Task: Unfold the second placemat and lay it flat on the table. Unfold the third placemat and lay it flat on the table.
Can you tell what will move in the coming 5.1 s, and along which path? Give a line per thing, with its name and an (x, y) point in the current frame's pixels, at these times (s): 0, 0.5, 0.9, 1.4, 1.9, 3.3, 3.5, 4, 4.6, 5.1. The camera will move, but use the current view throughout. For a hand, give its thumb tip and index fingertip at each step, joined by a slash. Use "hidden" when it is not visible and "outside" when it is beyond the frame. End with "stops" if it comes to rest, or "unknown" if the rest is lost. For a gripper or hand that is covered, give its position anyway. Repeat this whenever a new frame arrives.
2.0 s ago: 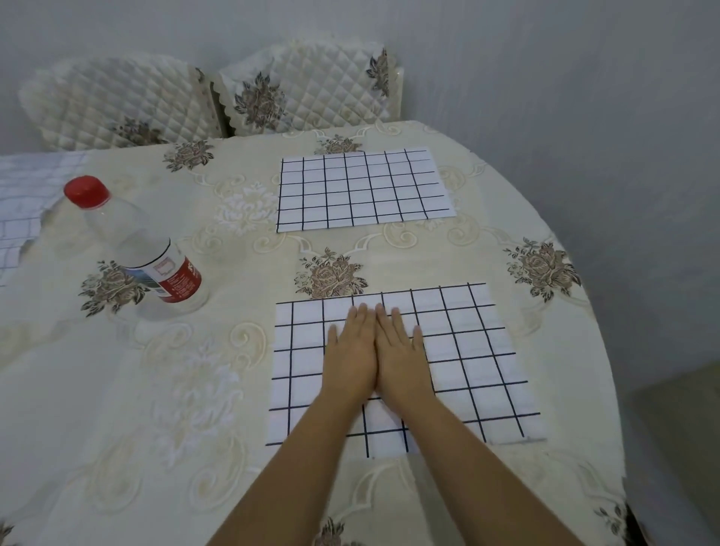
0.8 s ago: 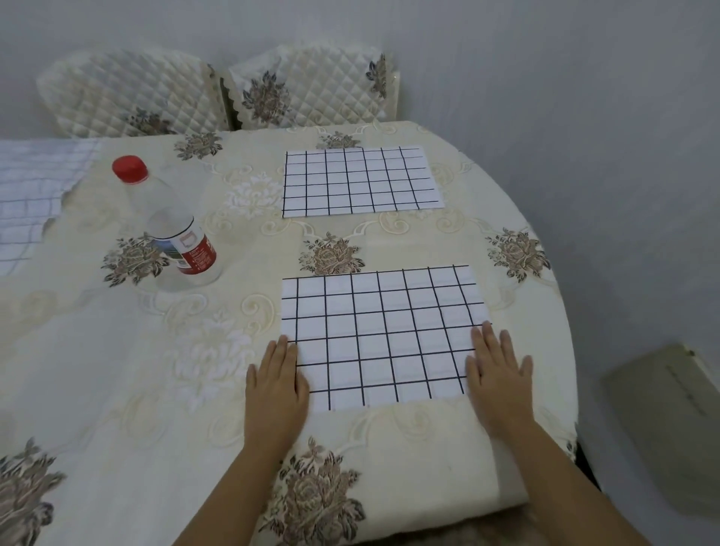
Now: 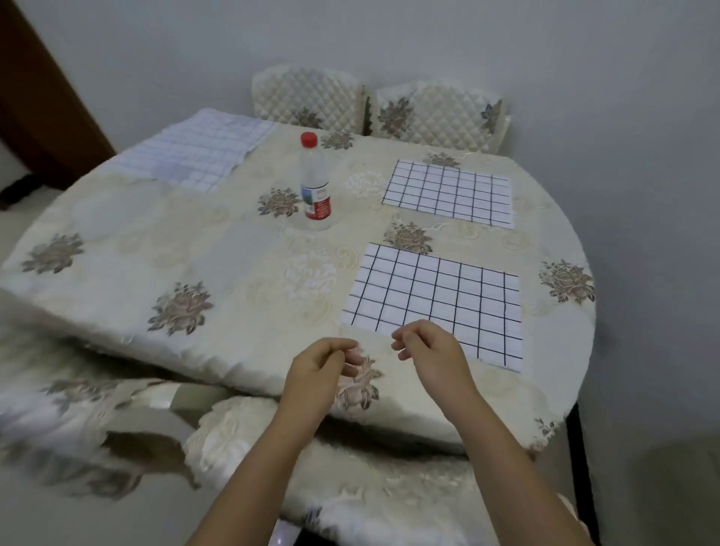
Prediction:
white checked placemat: (198, 149) (198, 149) (198, 149) (198, 149) (198, 149) (198, 149) (198, 149) (198, 149) (201, 143) (179, 139)
left hand: (337, 352)/(359, 346) (154, 413)/(173, 399) outside outside outside (13, 114)/(9, 109) (57, 109)/(52, 104) (119, 144)/(136, 144) (133, 155)/(146, 160) (101, 144)/(91, 135)
right hand: (404, 329)/(391, 336) (233, 391)/(206, 409) outside outside outside (28, 105)/(17, 100) (70, 104)/(62, 99) (124, 137)/(129, 139) (134, 155)/(127, 154) (128, 158)/(125, 157)

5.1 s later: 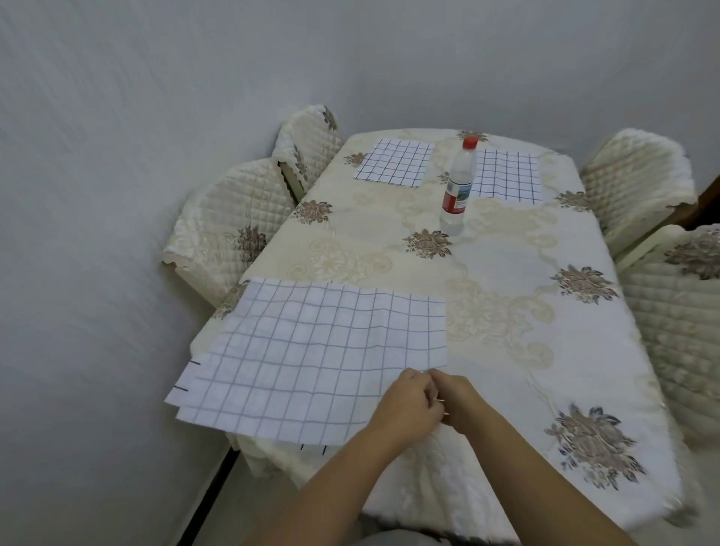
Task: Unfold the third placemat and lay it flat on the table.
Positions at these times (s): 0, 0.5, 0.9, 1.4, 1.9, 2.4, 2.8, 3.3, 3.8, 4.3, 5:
white checked placemat: (321, 358) (444, 380) (517, 407) (537, 440) (523, 430) (532, 438) (517, 429) (522, 367) (558, 364) (491, 413) (510, 340)
left hand: (434, 397)/(436, 400) (592, 391)/(584, 376) (629, 364)/(635, 375) (514, 370)/(516, 391) (490, 437)/(487, 441) (482, 443)/(483, 465) (470, 415)/(465, 418) (593, 344)/(594, 355) (499, 331)/(523, 327) (433, 379)/(432, 378) (458, 325)/(461, 332)
right hand: (422, 381)/(417, 389) (601, 379)/(608, 395) (639, 366)/(662, 384) (511, 392)/(523, 403) (581, 432)/(590, 426) (633, 478)/(660, 476) (594, 445)/(597, 452) (574, 355)/(572, 360) (517, 345)/(516, 336) (527, 419)/(542, 405) (545, 350)/(560, 333)

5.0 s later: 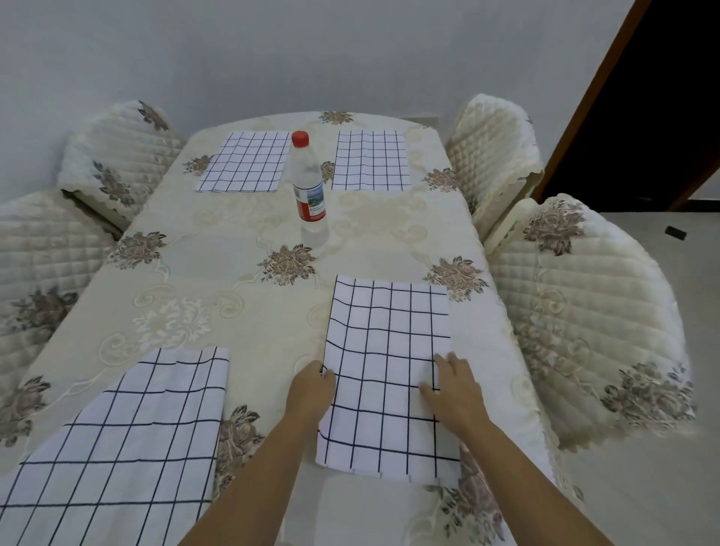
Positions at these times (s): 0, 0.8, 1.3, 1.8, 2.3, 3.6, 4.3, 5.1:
left hand: (325, 371)/(325, 384) (321, 379)/(314, 389) (310, 417)/(312, 386) (322, 415)/(313, 382) (321, 412)/(314, 384) (354, 334)/(344, 322) (350, 298)/(338, 280) (362, 299)/(355, 283)
right hand: (422, 377)/(437, 349) (430, 377)/(440, 344) (441, 396)/(452, 356) (438, 387)/(444, 349) (440, 386)/(447, 351) (375, 340)/(384, 325) (359, 297)/(362, 282) (370, 295)/(369, 278)

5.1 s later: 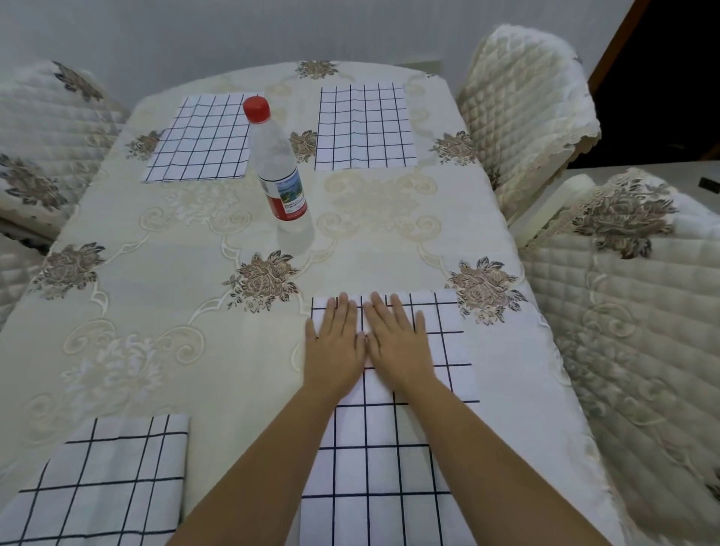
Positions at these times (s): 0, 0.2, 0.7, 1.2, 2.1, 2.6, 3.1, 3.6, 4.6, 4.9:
white checked placemat: (382, 422) (382, 422) (382, 422) (382, 422) (393, 419) (392, 413) (386, 403) (381, 402) stops
left hand: (359, 330)/(349, 303) (327, 326)/(314, 294) (370, 351)/(360, 340) (297, 362)/(290, 338) (318, 359)/(296, 345) (318, 357)/(318, 360) (307, 344)/(306, 336) (303, 343)/(303, 339) (294, 357)/(288, 342) (346, 360)/(341, 344)
right hand: (370, 328)/(368, 298) (423, 315)/(428, 280) (394, 328)/(393, 300) (462, 340)/(470, 307) (431, 376)/(446, 351) (432, 374)/(448, 349) (432, 361)/(448, 337) (423, 364)/(440, 340) (425, 351)/(439, 338) (422, 354)/(435, 343)

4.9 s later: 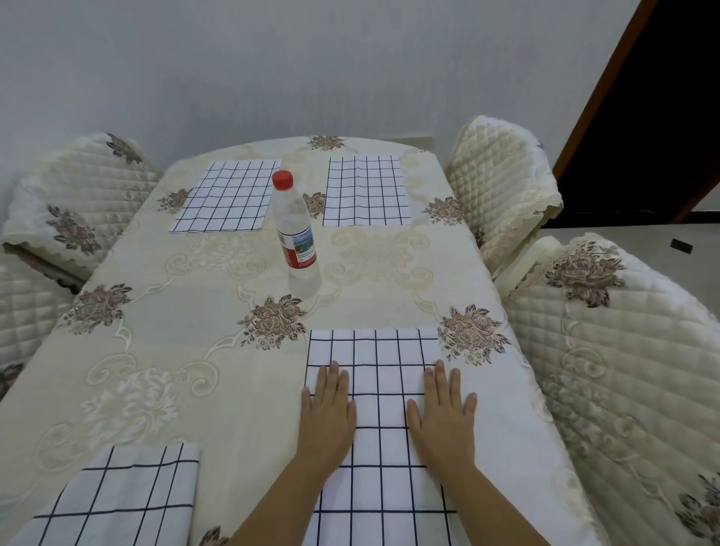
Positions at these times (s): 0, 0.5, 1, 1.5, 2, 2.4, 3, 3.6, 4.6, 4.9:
left hand: (349, 395)/(344, 381) (350, 383)/(345, 383) (349, 366)/(346, 354) (307, 367)/(297, 337) (343, 408)/(337, 384) (299, 443)/(298, 419) (316, 495)/(308, 452) outside/(362, 498) outside/(278, 529) outside/(283, 530)
right hand: (419, 390)/(430, 382) (420, 388)/(422, 383) (358, 370)/(355, 365) (431, 351)/(443, 322) (376, 412)/(379, 385) (463, 397)/(467, 372) (444, 474)/(446, 442) outside/(393, 497) outside/(487, 516) outside/(471, 518)

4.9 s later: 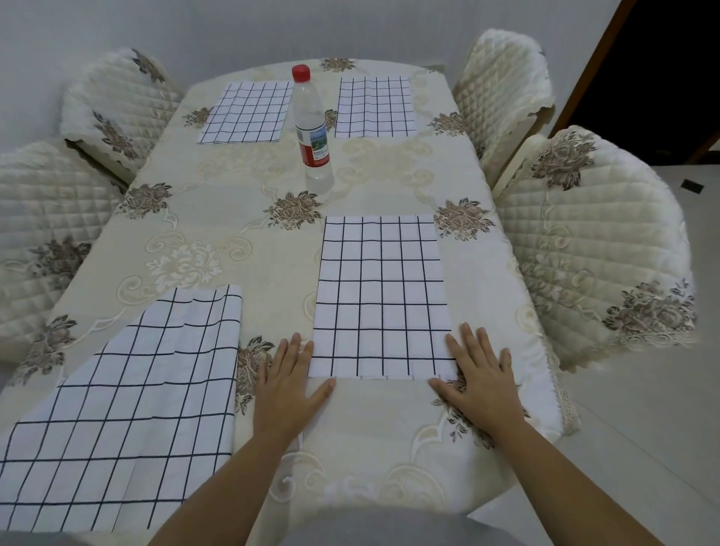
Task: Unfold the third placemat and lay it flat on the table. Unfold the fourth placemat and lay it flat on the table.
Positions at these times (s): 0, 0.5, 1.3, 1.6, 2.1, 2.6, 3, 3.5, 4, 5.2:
white checked placemat: (140, 411) (140, 411) (140, 411) (140, 411) (140, 411) (140, 411) (140, 411) (140, 411) (125, 402) (158, 350)
left hand: (334, 375)/(308, 339) (331, 378)/(307, 338) (332, 374)/(309, 343) (331, 372)/(309, 346) (332, 372)/(311, 347) (330, 378)/(302, 342) (326, 380)/(298, 334) (184, 368)/(194, 349) (119, 360)/(127, 338) (160, 340)/(182, 322)
right hand: (435, 377)/(447, 332) (435, 376)/(448, 334) (434, 375)/(449, 332) (435, 375)/(450, 332) (436, 376)/(450, 331) (436, 376)/(457, 328) (420, 377)/(441, 329) (225, 380)/(248, 362) (197, 347)/(197, 354) (190, 335)/(205, 338)

